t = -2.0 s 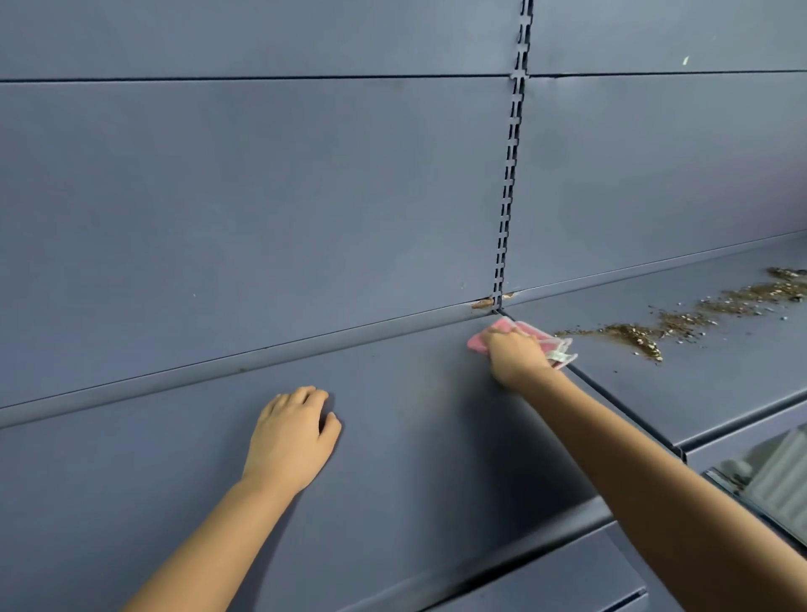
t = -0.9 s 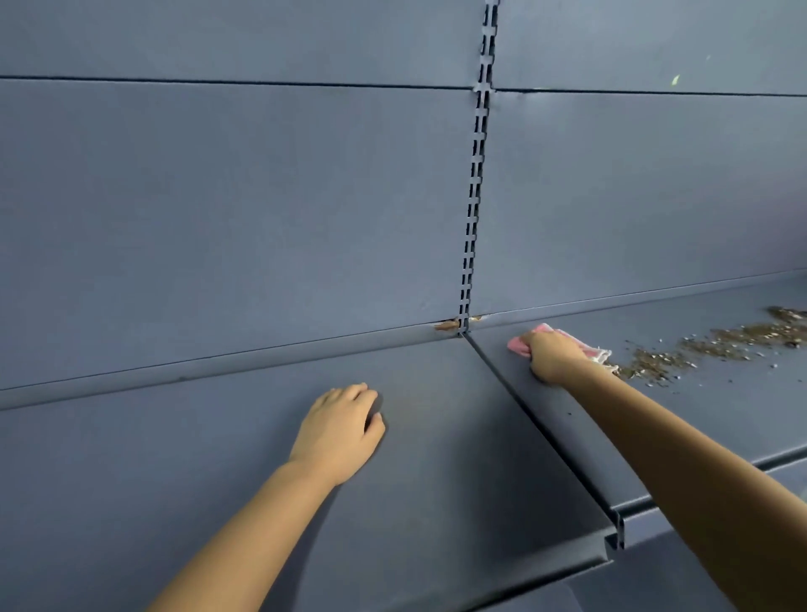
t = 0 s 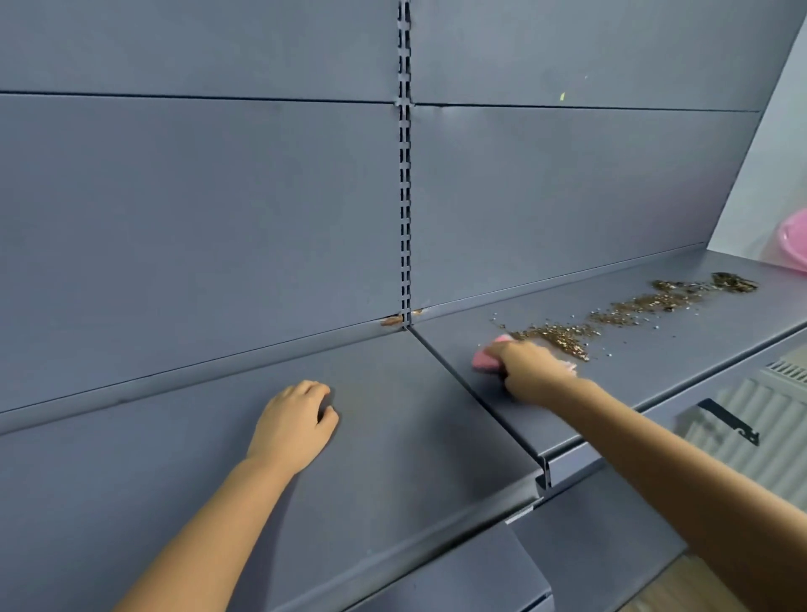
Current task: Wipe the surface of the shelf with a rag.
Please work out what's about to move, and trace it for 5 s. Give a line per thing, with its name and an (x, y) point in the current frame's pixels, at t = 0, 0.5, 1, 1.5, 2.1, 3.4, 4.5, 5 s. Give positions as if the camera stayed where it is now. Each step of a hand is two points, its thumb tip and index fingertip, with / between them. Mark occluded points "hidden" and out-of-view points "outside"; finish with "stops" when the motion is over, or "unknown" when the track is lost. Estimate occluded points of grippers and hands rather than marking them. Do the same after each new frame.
pink rag: (511, 356) (551, 356) (508, 360) (557, 324) (541, 311) (579, 351) (607, 340) (643, 326)
pile of small gold-brown debris: (599, 324) (603, 322) (628, 316) (645, 303) (639, 306) (645, 314) (653, 310) (641, 307)
left hand: (329, 397)/(329, 383) (328, 397)/(329, 381) (340, 394)/(335, 380) (415, 373)/(397, 356) (410, 378)/(396, 361) (412, 382)/(393, 368) (425, 366)/(406, 356) (529, 354)/(505, 342)
right hand: (527, 367)/(483, 365) (546, 374)/(517, 371) (526, 367)/(505, 384) (560, 336)/(540, 337) (528, 318)/(516, 327) (581, 367)/(540, 361) (624, 361)/(595, 362) (648, 341)/(602, 322)

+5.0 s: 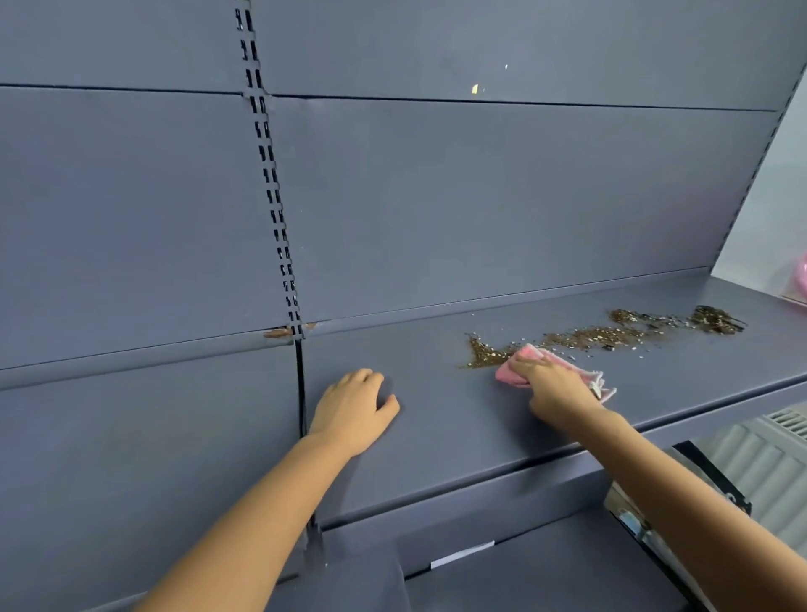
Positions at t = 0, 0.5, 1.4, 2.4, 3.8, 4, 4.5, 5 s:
pink rag: (546, 368) (470, 380) (374, 353) (401, 377) (504, 357) (536, 344) (526, 356) (452, 392)
pile of small gold-brown debris: (567, 343) (564, 344) (564, 344) (564, 344) (571, 341) (591, 337) (572, 339) (589, 338)
left hand: (393, 389)/(383, 370) (380, 382)/(370, 369) (263, 397)/(260, 377) (269, 401)/(265, 385) (376, 382)/(367, 366) stops
right hand: (546, 388)/(504, 357) (478, 391)/(432, 403) (373, 366)/(343, 380) (408, 389)/(383, 401) (507, 374)/(460, 352) (540, 354)/(519, 359) (524, 368)/(483, 348) (448, 410)/(402, 402)

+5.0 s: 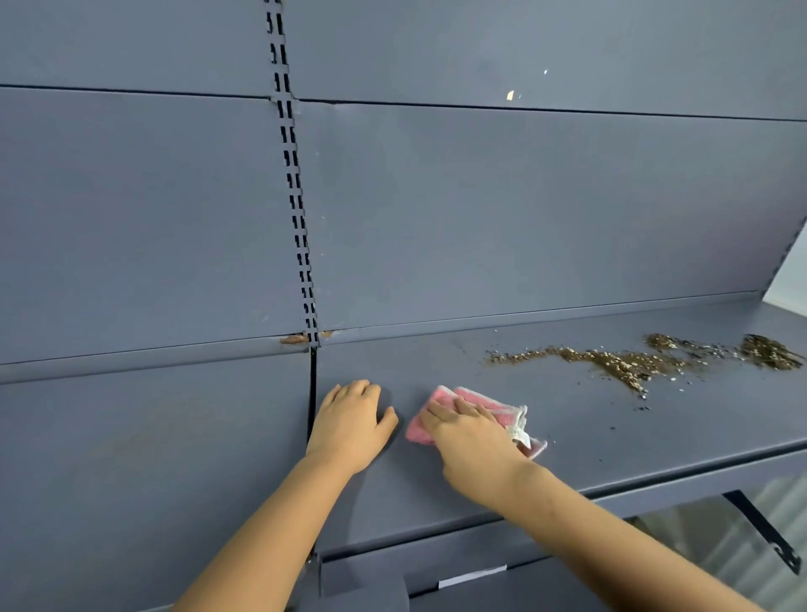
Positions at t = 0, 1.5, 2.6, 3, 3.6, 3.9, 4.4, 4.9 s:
pink rag: (469, 416) (616, 429) (548, 440) (567, 387) (518, 374) (403, 415) (459, 376) (476, 383)
pile of small gold-brown debris: (618, 365) (618, 365) (618, 365) (618, 368) (638, 371) (628, 369) stops
left hand: (390, 400)/(381, 381) (391, 402)/(380, 383) (440, 407)/(422, 394) (439, 405)/(424, 388) (357, 366)/(360, 380) (328, 371)/(326, 374) (363, 389)/(353, 367) (406, 407)/(392, 383)
right hand: (464, 436)/(416, 423) (634, 454)/(563, 407) (566, 460)/(499, 455) (581, 395)/(550, 397) (523, 372)/(496, 375) (443, 428)/(375, 429) (482, 391)/(443, 398) (480, 395)/(442, 375)

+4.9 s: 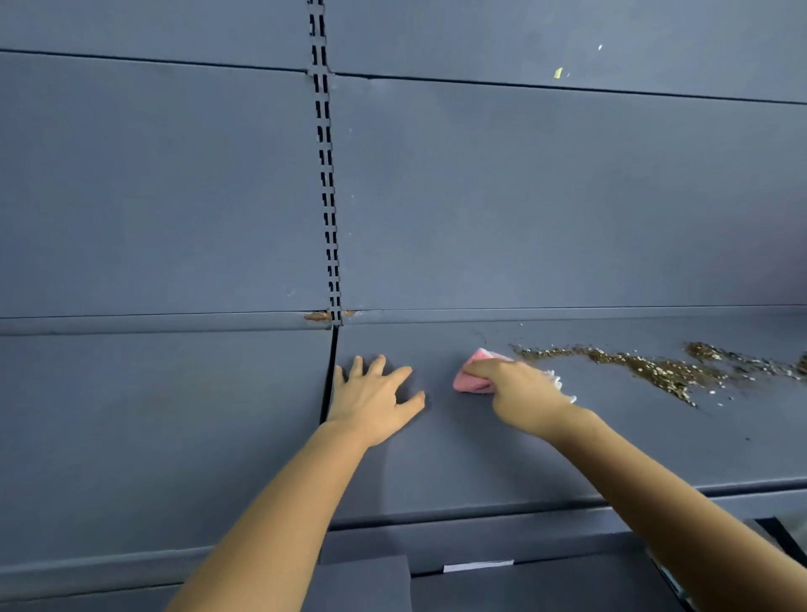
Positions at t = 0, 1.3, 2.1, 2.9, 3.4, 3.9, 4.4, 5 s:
pink rag: (494, 375) (568, 333) (593, 354) (536, 388) (548, 405) (532, 422) (571, 382) (612, 370)
pile of small gold-brown debris: (661, 372) (699, 369) (692, 373) (668, 373) (668, 373) (668, 373) (668, 373) (702, 376)
left hand: (420, 392)/(409, 366) (417, 389)/(410, 363) (418, 388)/(410, 364) (417, 388)/(409, 362) (417, 389)/(409, 362) (416, 387)/(409, 360) (425, 381)/(410, 362) (511, 379)/(488, 359)
right hand: (496, 387)/(460, 364) (573, 332)/(563, 341) (609, 368)/(583, 371) (514, 377)/(508, 363) (529, 391)/(519, 376) (513, 420)/(491, 396) (549, 363)/(531, 352) (595, 359)/(583, 350)

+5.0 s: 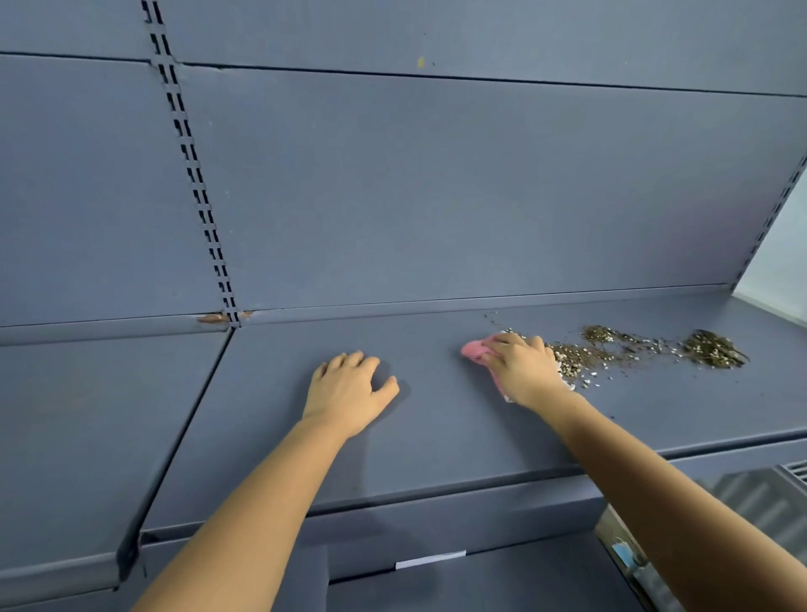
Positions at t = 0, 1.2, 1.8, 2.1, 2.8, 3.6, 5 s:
pink rag: (502, 358) (312, 403) (466, 334) (388, 375) (499, 393) (508, 367) (468, 353)
pile of small gold-brown debris: (577, 360) (551, 358) (553, 356) (605, 336) stops
left hand: (391, 373)/(378, 355) (285, 337)/(289, 348) (332, 357)/(328, 342) (333, 359)/(327, 339) (355, 348)/(348, 335) (409, 356)/(402, 342) (411, 357)/(403, 341)
right hand: (483, 349)/(478, 341) (263, 405)/(269, 398) (459, 337)/(446, 321) (368, 376)/(359, 365) (466, 386)/(459, 373) (493, 362)/(467, 359) (466, 353)/(438, 343)

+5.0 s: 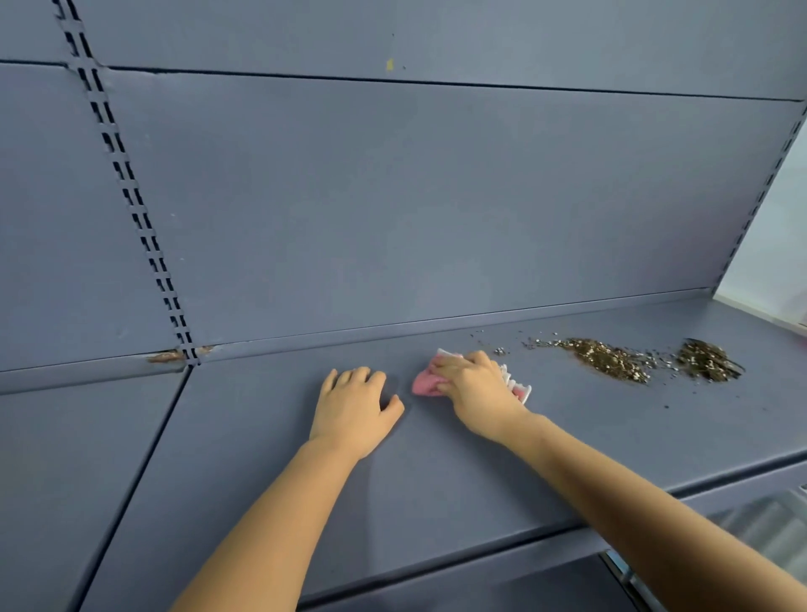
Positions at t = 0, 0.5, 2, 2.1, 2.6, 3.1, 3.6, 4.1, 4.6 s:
pink rag: (456, 380) (501, 350) (492, 370) (475, 379) (532, 366) (587, 379) (616, 360) (500, 367) (469, 374)
pile of small gold-brown debris: (605, 358) (605, 358) (605, 358) (605, 358) (605, 358) (623, 354) (681, 363) (638, 351) (638, 351)
left hand: (394, 390)/(384, 371) (395, 389)/(384, 371) (397, 392)/(384, 373) (398, 392)/(384, 373) (398, 390)/(383, 372) (447, 380)/(430, 365) (492, 379)/(464, 355) (431, 381)/(403, 356) (435, 385)/(408, 371)
right hand: (454, 381)/(423, 370) (493, 353)/(472, 342) (480, 370)/(454, 362) (459, 381)/(438, 371) (516, 361)/(505, 350) (568, 375)/(551, 363) (607, 360)/(589, 351) (491, 368)/(467, 359) (459, 376)/(430, 374)

